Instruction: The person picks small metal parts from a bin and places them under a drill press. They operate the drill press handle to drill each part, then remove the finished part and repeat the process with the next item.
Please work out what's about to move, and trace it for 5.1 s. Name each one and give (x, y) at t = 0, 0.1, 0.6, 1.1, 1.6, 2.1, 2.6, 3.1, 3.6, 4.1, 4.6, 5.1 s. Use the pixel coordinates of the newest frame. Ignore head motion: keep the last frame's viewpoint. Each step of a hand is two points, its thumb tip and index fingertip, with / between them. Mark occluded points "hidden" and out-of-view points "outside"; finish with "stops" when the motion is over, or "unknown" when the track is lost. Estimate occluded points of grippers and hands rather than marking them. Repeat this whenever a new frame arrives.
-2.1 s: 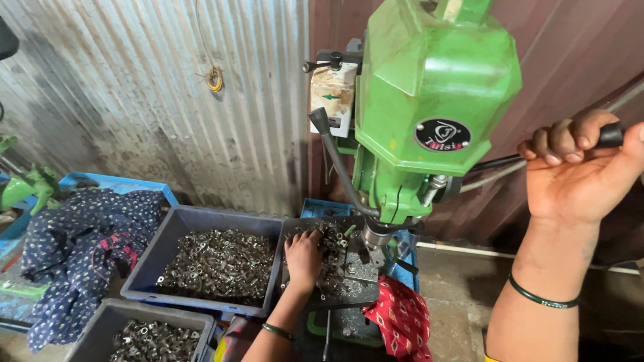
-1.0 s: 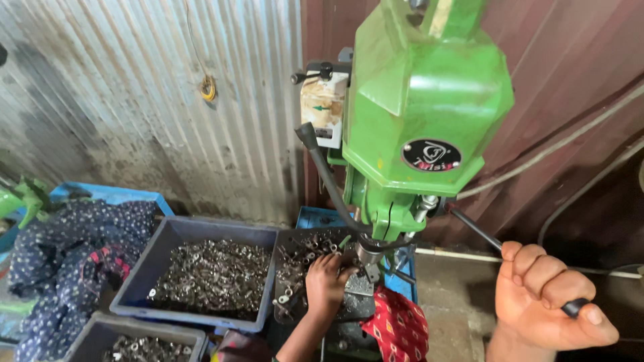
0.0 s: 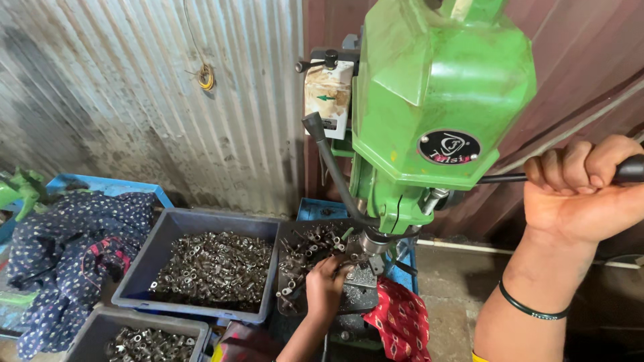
black drill press feed handle: (533, 177) (533, 178) (529, 205) (509, 241) (530, 166) (532, 165) (533, 164) (529, 167) (505, 243) (528, 181) (524, 149) (526, 195)
small metal part: hidden hidden hidden hidden hidden hidden (343, 253) (359, 258) (360, 263) (338, 251) (353, 257) (355, 255)
left hand: (350, 267)/(344, 258) (350, 270)/(345, 260) (355, 262)/(348, 255) (354, 258)/(336, 238) (326, 250)/(318, 242) (330, 243)/(340, 227) (342, 258)/(336, 248) (361, 262)/(350, 254) (358, 261)/(340, 240) (339, 248)/(333, 243) (344, 262)/(343, 254) (350, 259)/(349, 251)
right hand: outside/(599, 184) outside/(599, 189) outside/(590, 240) (605, 304)/(556, 294) (612, 145)/(594, 186) outside/(598, 176) outside/(599, 168) outside/(598, 179) (600, 307)/(550, 291) outside/(591, 203) outside/(581, 148) outside/(577, 229)

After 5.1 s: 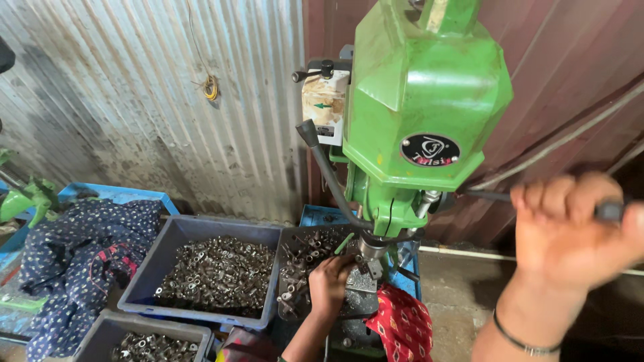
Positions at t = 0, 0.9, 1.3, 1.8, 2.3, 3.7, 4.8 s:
black drill press feed handle: (523, 199) (512, 244) (522, 172) (523, 171) (524, 169) (503, 246) (516, 165)
small metal part: hidden hidden hidden hidden (340, 261) (358, 266) (360, 264)
left hand: (352, 265)/(351, 257) (356, 265)/(356, 259) (332, 262)/(339, 254) (300, 296)/(291, 283) (350, 266)/(343, 258) (348, 265)/(338, 249) (353, 271)/(348, 267)
right hand: outside/(574, 232) (613, 305)/(557, 291) (588, 136)/(586, 175) (597, 129)/(594, 176) (631, 142)/(585, 185) (595, 310)/(550, 295) (636, 128)/(579, 160)

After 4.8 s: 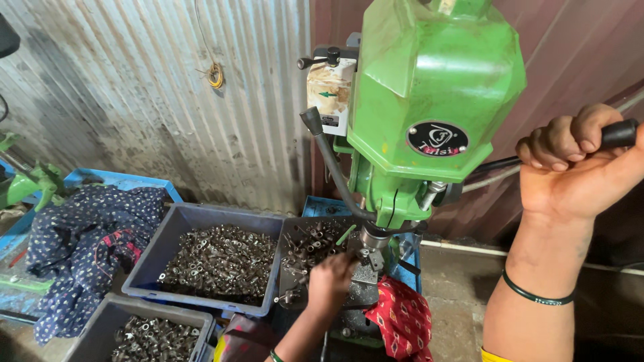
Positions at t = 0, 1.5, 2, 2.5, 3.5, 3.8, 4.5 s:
black drill press feed handle: (525, 159) (526, 147) (525, 147) (520, 148) (503, 237) (506, 238) (530, 170)
small metal part: hidden hidden hidden (345, 254) (361, 260) (359, 259) (351, 250)
left hand: (354, 263)/(350, 259) (332, 249)/(338, 241) (308, 261)/(304, 242) (352, 260)/(346, 243) (358, 262)/(349, 251) (354, 263)/(347, 248) (348, 257)/(344, 248)
right hand: outside/(591, 155) (633, 103)/(594, 140) (634, 108)/(587, 148) outside/(585, 146) (591, 305)/(549, 286) (594, 305)/(553, 286) outside/(600, 173)

